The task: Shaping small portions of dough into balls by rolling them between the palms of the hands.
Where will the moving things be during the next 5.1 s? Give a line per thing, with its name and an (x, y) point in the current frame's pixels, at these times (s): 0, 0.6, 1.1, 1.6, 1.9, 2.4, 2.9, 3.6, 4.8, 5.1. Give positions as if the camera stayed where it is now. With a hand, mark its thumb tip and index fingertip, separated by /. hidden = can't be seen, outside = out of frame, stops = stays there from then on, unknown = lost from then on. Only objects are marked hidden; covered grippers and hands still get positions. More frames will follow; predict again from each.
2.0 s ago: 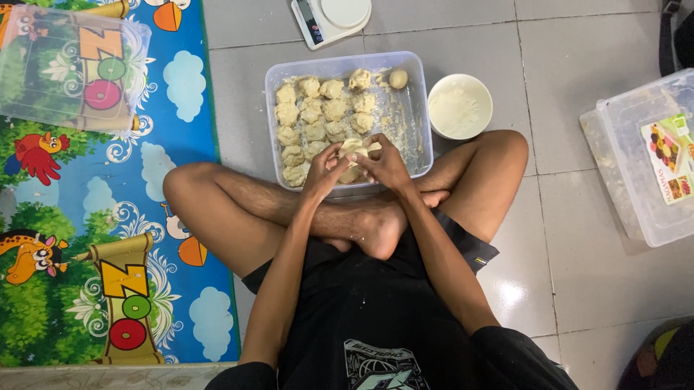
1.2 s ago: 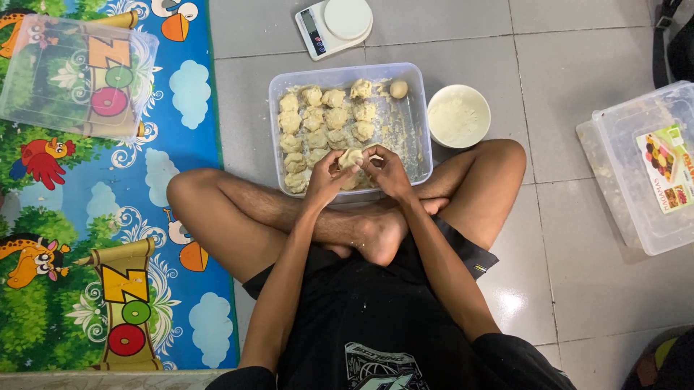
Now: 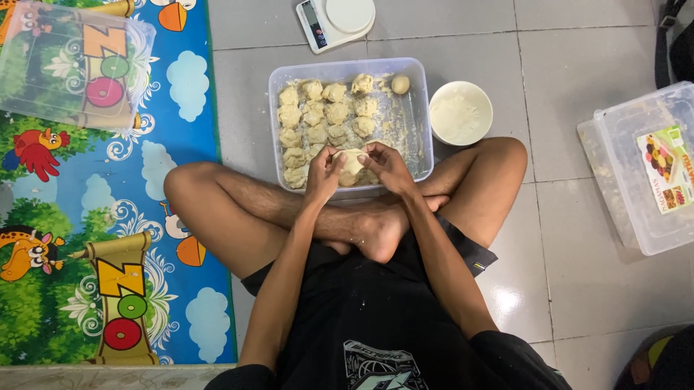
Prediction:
left hand: (342, 154)/(344, 157) (349, 152)/(348, 149) (344, 153)/(345, 154) (348, 152)/(350, 147) (349, 155)/(349, 155) (358, 159)/(351, 145) (354, 160)/(356, 159) (355, 159)/(353, 158) (358, 160)/(352, 161) (348, 156)/(349, 167)

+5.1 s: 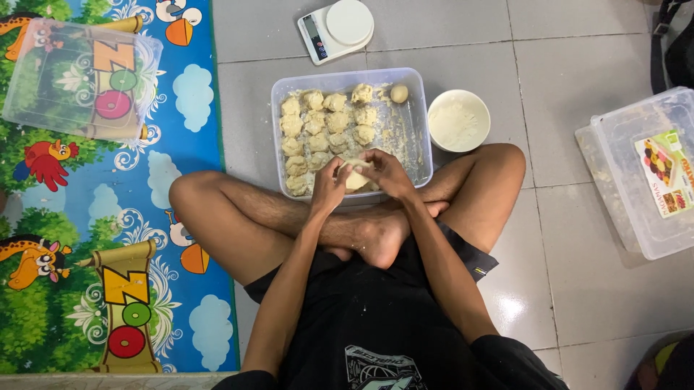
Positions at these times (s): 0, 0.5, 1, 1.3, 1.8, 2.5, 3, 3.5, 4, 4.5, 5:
pale dough portion: (356, 174) (356, 170) (357, 165) (361, 162) (351, 169) (356, 168) (358, 170) (356, 169) (353, 169) (361, 157) (354, 148)
left hand: (349, 163)/(350, 174) (352, 160)/(353, 150) (347, 163)/(345, 170) (357, 165)/(356, 160) (338, 157)/(342, 159) (346, 164)/(346, 162) (353, 163)/(350, 163) (348, 163)/(346, 164) (347, 160)/(346, 160) (356, 164)/(348, 147) (346, 149)/(345, 146)
right hand: (355, 171)/(357, 159) (359, 162)/(356, 164) (359, 163)/(358, 153) (363, 158)/(365, 160) (360, 161)/(361, 158) (372, 151)/(365, 150) (362, 161)/(366, 157) (356, 169)/(359, 155) (352, 177)/(354, 157) (361, 162)/(362, 155) (363, 168)/(359, 137)

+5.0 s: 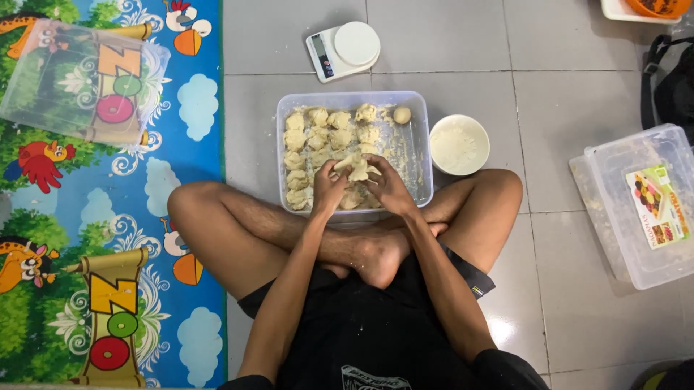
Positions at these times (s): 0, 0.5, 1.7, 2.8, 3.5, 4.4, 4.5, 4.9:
left hand: (348, 167)/(347, 164) (351, 170)/(349, 173) (341, 164)/(344, 172) (370, 184)/(355, 167) (342, 170)/(351, 179) (339, 162)/(352, 167) (356, 170)/(355, 165) (361, 175)/(354, 167)
right hand: (365, 187)/(362, 156) (350, 181)/(360, 163) (364, 181)/(348, 181) (364, 163)/(362, 177) (361, 174)/(362, 184) (356, 182)/(360, 194) (348, 187)/(358, 193) (350, 194)/(358, 188)

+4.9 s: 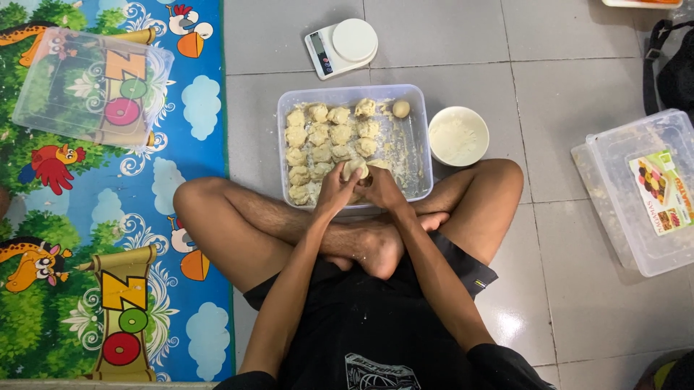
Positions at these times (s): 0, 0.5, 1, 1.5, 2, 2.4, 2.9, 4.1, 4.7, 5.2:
pale dough portion: (355, 169) (360, 164) (359, 169) (358, 170) (375, 165) (391, 160) (391, 160) (382, 163) (390, 166) (374, 169)
left hand: (361, 168)/(354, 160) (347, 157)/(345, 144) (372, 175)/(362, 167) (362, 167)/(359, 180) (367, 165)/(363, 167) (353, 168)/(357, 165) stops
right hand: (350, 188)/(359, 181) (355, 173)/(356, 153) (357, 181)/(368, 162) (352, 183)/(359, 156) (366, 165)/(372, 160) (378, 155)/(380, 156) (381, 150)/(382, 171) (389, 153)/(378, 150) (390, 147)/(393, 174) (380, 154)/(373, 146)

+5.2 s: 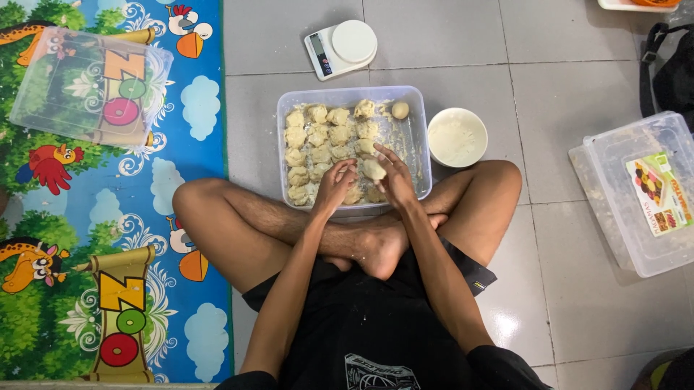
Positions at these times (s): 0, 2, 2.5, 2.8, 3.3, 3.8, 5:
pale dough portion: (373, 169) (340, 167) (336, 167) (332, 170) (331, 173) (331, 176) (335, 178)
left hand: (353, 167)/(356, 162) (335, 161)/(334, 156) (336, 151)/(339, 150) (339, 158)/(339, 163) (322, 160)/(328, 174) (331, 157)/(342, 162) (332, 160)/(338, 161)

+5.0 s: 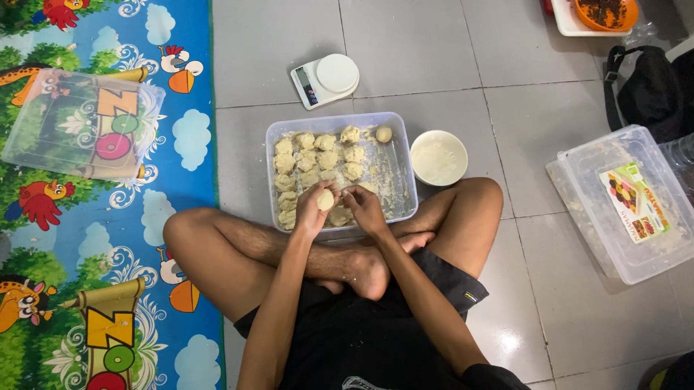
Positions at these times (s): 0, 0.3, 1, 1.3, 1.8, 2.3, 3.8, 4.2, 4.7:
pale dough portion: (325, 199) (317, 207) (319, 203) (315, 204) (324, 202) (324, 193) (310, 199) (329, 189) (366, 193)
left hand: (321, 183)/(328, 184) (313, 181)/(319, 203) (319, 179)/(324, 192) (313, 181)/(318, 196) (325, 179)/(329, 187) (314, 182)/(324, 180) (304, 180)/(313, 192) (321, 181)/(328, 177) (334, 185)/(342, 182)
right hand: (343, 191)/(339, 194) (337, 199)/(335, 194) (332, 212)/(334, 181) (331, 214)/(333, 182) (338, 203)/(339, 179) (339, 203)/(339, 180) (336, 201)/(338, 185) (336, 201)/(340, 182) (353, 190)/(355, 183)

